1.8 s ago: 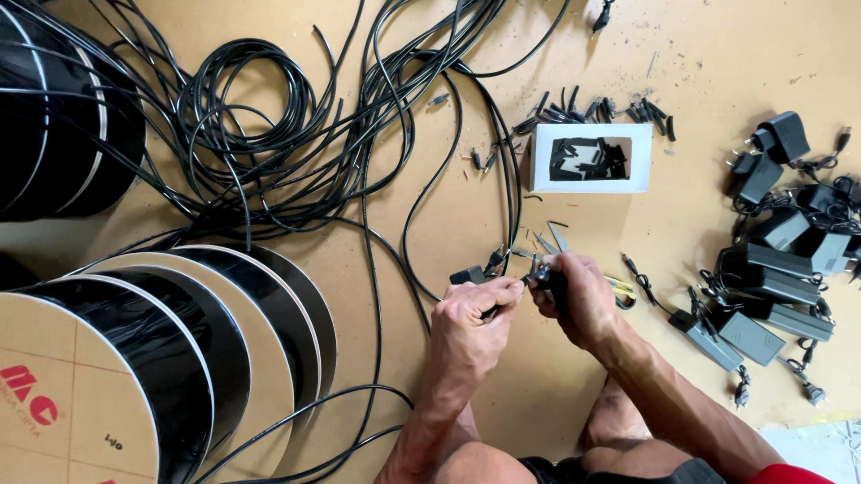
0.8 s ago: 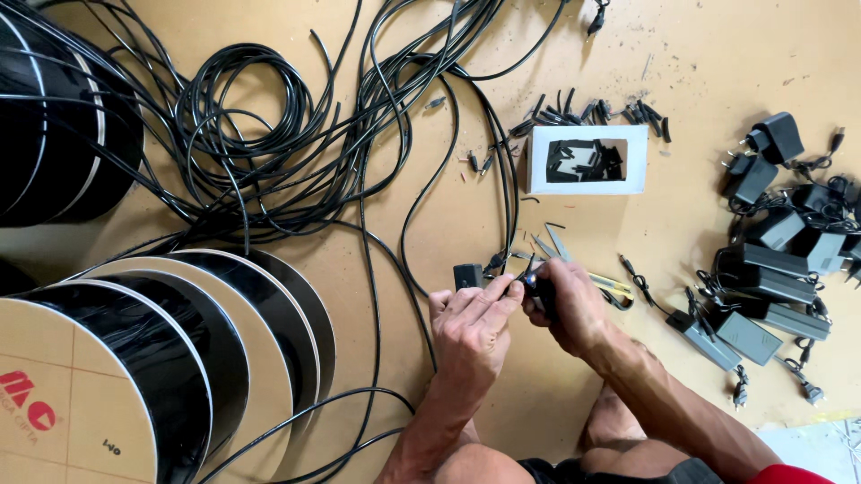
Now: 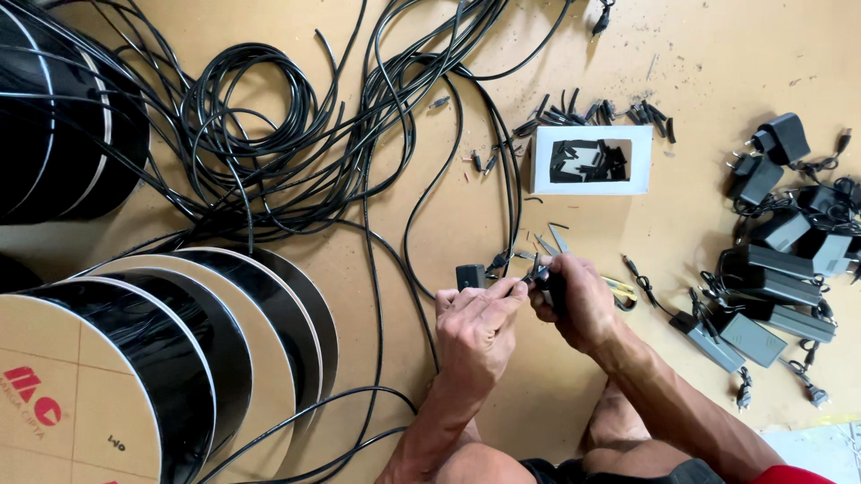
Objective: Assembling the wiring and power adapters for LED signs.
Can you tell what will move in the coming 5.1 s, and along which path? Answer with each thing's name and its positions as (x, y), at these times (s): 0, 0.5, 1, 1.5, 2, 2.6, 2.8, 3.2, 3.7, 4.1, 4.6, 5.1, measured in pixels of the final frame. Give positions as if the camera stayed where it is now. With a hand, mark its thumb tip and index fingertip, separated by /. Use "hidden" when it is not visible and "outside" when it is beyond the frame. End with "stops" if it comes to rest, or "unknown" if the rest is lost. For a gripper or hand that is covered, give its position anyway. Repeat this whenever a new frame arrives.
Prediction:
black and blue lighter: (553, 289) (581, 243) (586, 246) (591, 249) (597, 253) stops
black power adapter: (471, 277) (468, 275) (479, 272) (483, 281) (470, 276) (469, 276) (467, 280) (473, 279) (509, 279) (567, 242) (568, 263) (587, 255)
black cable with sleeved splice: (519, 284) (498, 301) (514, 287) (483, 285) (476, 275) (472, 272) (465, 271) (470, 272) (473, 283) (484, 300) (519, 293) (534, 302)
left hand: (511, 291)/(526, 287) (526, 292)/(523, 281) (517, 293)/(520, 281) (499, 289)/(503, 271) (481, 277)/(481, 257) (474, 275)/(476, 255) (466, 274)/(469, 258) (480, 277)/(483, 258) (493, 287)/(490, 261) (501, 299)/(505, 286) (513, 300)/(518, 281) (533, 312)/(534, 288)
right hand: (546, 266)/(544, 284) (570, 240)/(568, 239) (544, 285)/(540, 259) (532, 281)/(531, 248) (471, 435)/(476, 430) (493, 439)/(484, 441) (521, 355)/(496, 358) (470, 315)/(482, 265) (526, 291)/(528, 235) (541, 284)/(522, 272) (560, 296)/(539, 285) (574, 310)/(569, 286)

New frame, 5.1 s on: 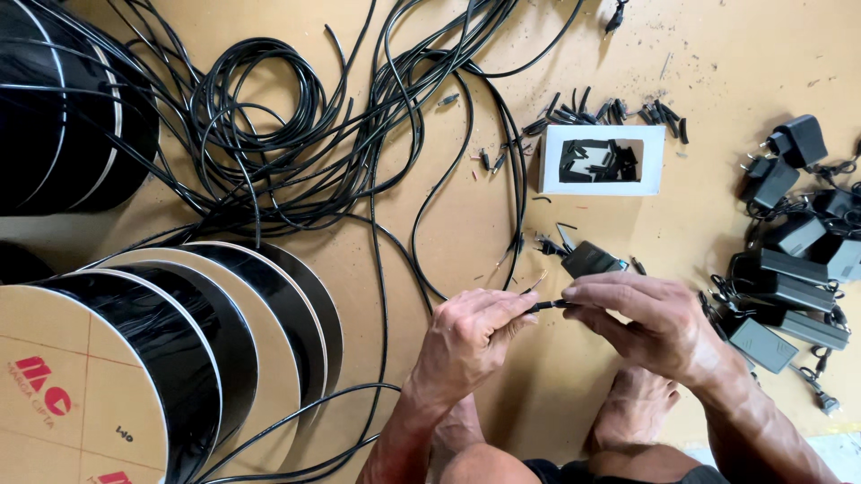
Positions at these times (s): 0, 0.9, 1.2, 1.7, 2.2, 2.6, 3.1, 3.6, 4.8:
black and blue lighter: (602, 259) (602, 259) (602, 259) (602, 259) (602, 259) (602, 259) (602, 259) (608, 247) (558, 278)
black power adapter: (591, 262) (588, 274) (578, 275) (582, 269) (576, 259) (570, 252) (564, 242) (559, 234) (553, 228)
black cable with sleeved splice: (535, 308) (537, 313) (533, 311) (487, 324) (488, 328) (488, 323) (479, 287) (479, 274) (497, 277)
black heat-shrink sleeve: hidden (546, 311) (546, 309) (516, 314) (529, 308) (529, 302) (517, 261) (517, 246) (537, 257)
left hand: (534, 318)/(537, 294) (557, 314)/(544, 258) (552, 314)/(536, 255) (527, 324)/(527, 299) (521, 324)/(521, 294) (521, 320)/(520, 289) (502, 282)/(499, 273) (493, 268)/(497, 268) (509, 272)/(514, 272)
right hand: (577, 317)/(572, 293) (567, 320)/(566, 300) (568, 326)/(556, 293) (545, 312)/(534, 293) (541, 312)/(536, 297) (545, 307)/(538, 289) (618, 241)/(609, 228) (597, 255)/(596, 241) (531, 268)/(535, 252)

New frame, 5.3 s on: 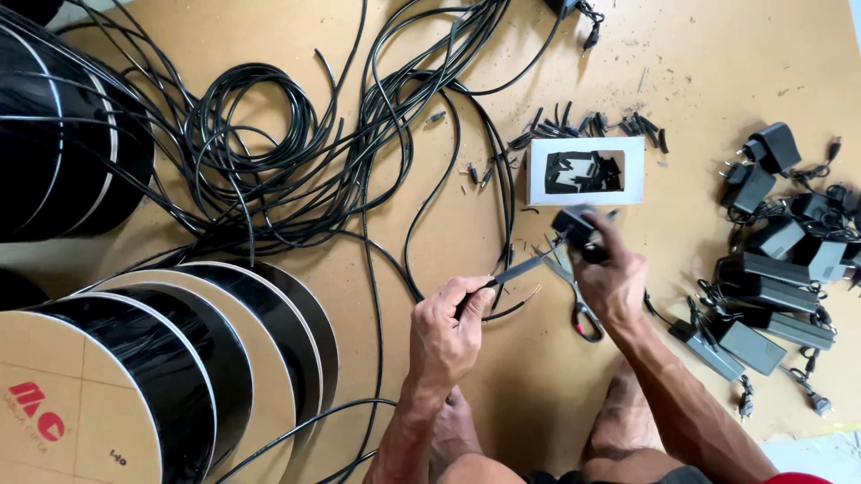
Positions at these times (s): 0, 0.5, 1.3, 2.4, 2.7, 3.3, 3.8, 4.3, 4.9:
black and blue lighter: (589, 250) (587, 251) (542, 292) (537, 297) (537, 296) (536, 298) (535, 299) (536, 298) (544, 294)
black cable with sleeved splice: (474, 293) (481, 284) (492, 289) (491, 291) (491, 293) stops
black heat-shrink sleeve: (517, 270) (520, 264) (541, 262) (545, 270) (544, 270) (539, 267) stops
left hand: (487, 287)/(493, 286) (494, 279)/(497, 280) (517, 281)/(515, 279) (512, 279)/(513, 285) (512, 278)/(517, 293) (510, 277)/(515, 291) (512, 282)/(514, 281) stops
right hand: (569, 250)/(578, 218) (550, 251)/(581, 219) (534, 269)/(523, 289) (528, 263)/(514, 281) (527, 265)/(511, 284) (529, 274)/(515, 289) (528, 275)/(517, 289) (529, 275)/(520, 286) (536, 266)/(521, 288)

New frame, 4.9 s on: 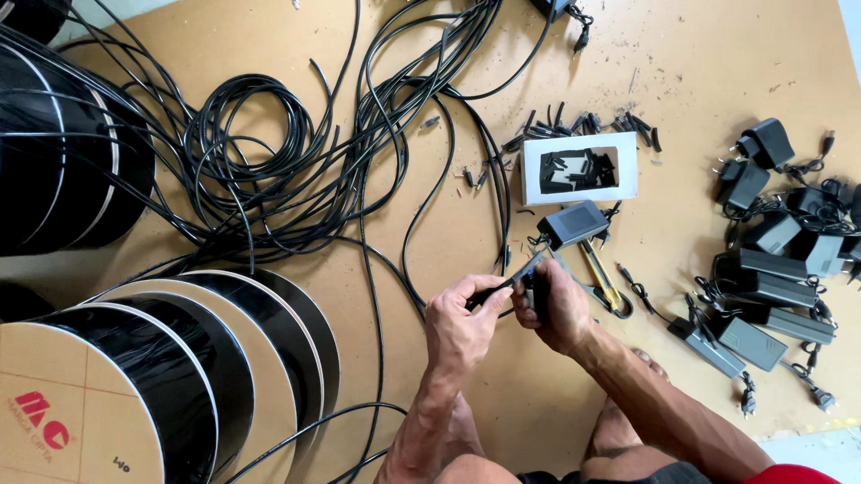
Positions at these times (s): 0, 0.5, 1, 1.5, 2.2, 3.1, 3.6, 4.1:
left hand: (506, 289)/(505, 284) (504, 291)/(503, 288) (503, 291)/(504, 288) (504, 291)/(503, 290) (497, 285)/(500, 294) (500, 289)/(506, 310) (500, 294)/(505, 306) (500, 300)/(501, 297)

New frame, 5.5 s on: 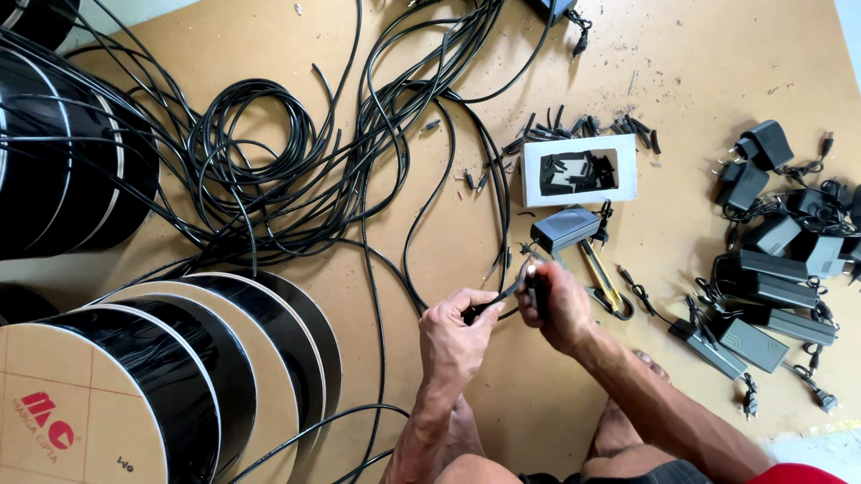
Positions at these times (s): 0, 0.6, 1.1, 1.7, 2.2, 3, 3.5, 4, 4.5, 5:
black and blue lighter: (540, 293) (563, 277) (567, 278) (572, 281) (568, 277) hidden hidden hidden (554, 272) (554, 272)
black power adapter: (565, 230) (564, 230) (565, 227) (570, 233) (567, 232) (581, 233) (581, 238) (551, 261) (604, 202) (589, 206)
black cable with sleeved splice: (475, 311) (473, 309) (472, 307) (471, 305) (478, 302) (478, 306) (480, 307) (472, 302) (451, 288) (442, 285)
black heat-shrink sleeve: (513, 286) (512, 280) (515, 283) (513, 282) (516, 281) (509, 291) (513, 292) (516, 279) (503, 244) (486, 204)
left hand: (498, 306)/(498, 300) (495, 305)/(494, 299) (495, 304)/(496, 299) (490, 301)/(491, 297) (499, 297)/(497, 296) (506, 300)/(501, 298) (508, 300)/(506, 295) (499, 293)/(498, 292) (462, 292)/(461, 279) (448, 296)/(464, 279)
right hand: (532, 266)/(520, 284) (535, 271)/(536, 258) (528, 275)/(523, 268) (525, 275)/(524, 268) (533, 278)/(534, 274) (524, 292)/(516, 283) (523, 297)/(510, 285) (543, 287)/(532, 232) (593, 221)/(619, 169) (577, 249)/(600, 176)

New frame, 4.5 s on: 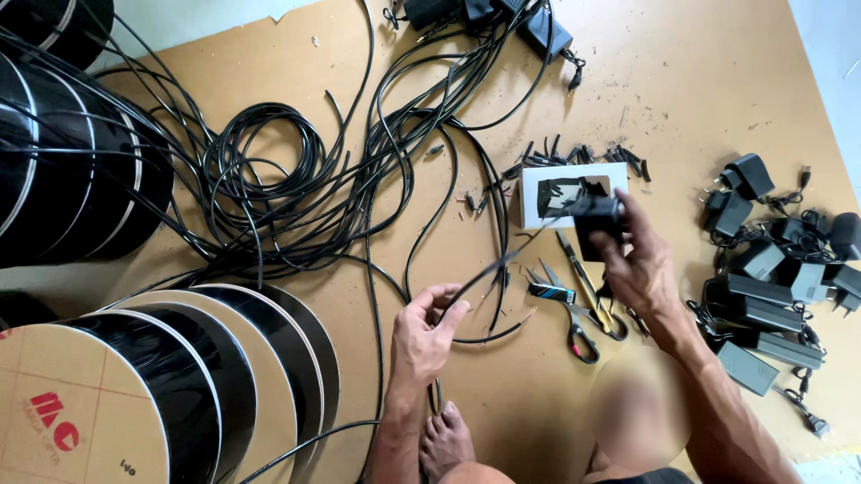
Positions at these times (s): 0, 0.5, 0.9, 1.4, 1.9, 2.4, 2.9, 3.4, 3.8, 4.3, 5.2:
black power adapter: (596, 223) (581, 227) (589, 167) (527, 49) outside outside outside outside hidden hidden hidden
black cable with sleeved splice: (451, 301) (443, 298) (412, 296) (383, 248) (394, 136) (424, 93) (442, 114) (402, 181) stops
black heat-shrink sleeve: (500, 261) (485, 222) (465, 237) hidden hidden hidden hidden hidden hidden hidden hidden
black cable with stripped end: (498, 307) (498, 307) (498, 307) (498, 307) (498, 307) (498, 307) (498, 307) (498, 307) (498, 307) (504, 295) (510, 277)
left hand: (461, 306)/(460, 294) (448, 308)/(463, 293) (412, 311)/(424, 299) (383, 258)/(380, 247) (392, 145)/(389, 140) (430, 105)/(422, 98) (448, 125)/(436, 120) (407, 201)/(404, 190) (414, 209)/(391, 187) (480, 331)/(479, 316) (515, 293)/(525, 278)
right hand: (586, 241)/(610, 193) (571, 266)/(592, 199) (592, 181)/(595, 148) (541, 60)/(537, 33) (526, 25)/outside (537, 32)/outside (441, 136)/(442, 142) (459, 130)/(471, 105) (536, 269)/(528, 260) (494, 296)/(507, 286) (510, 280)/(504, 265)

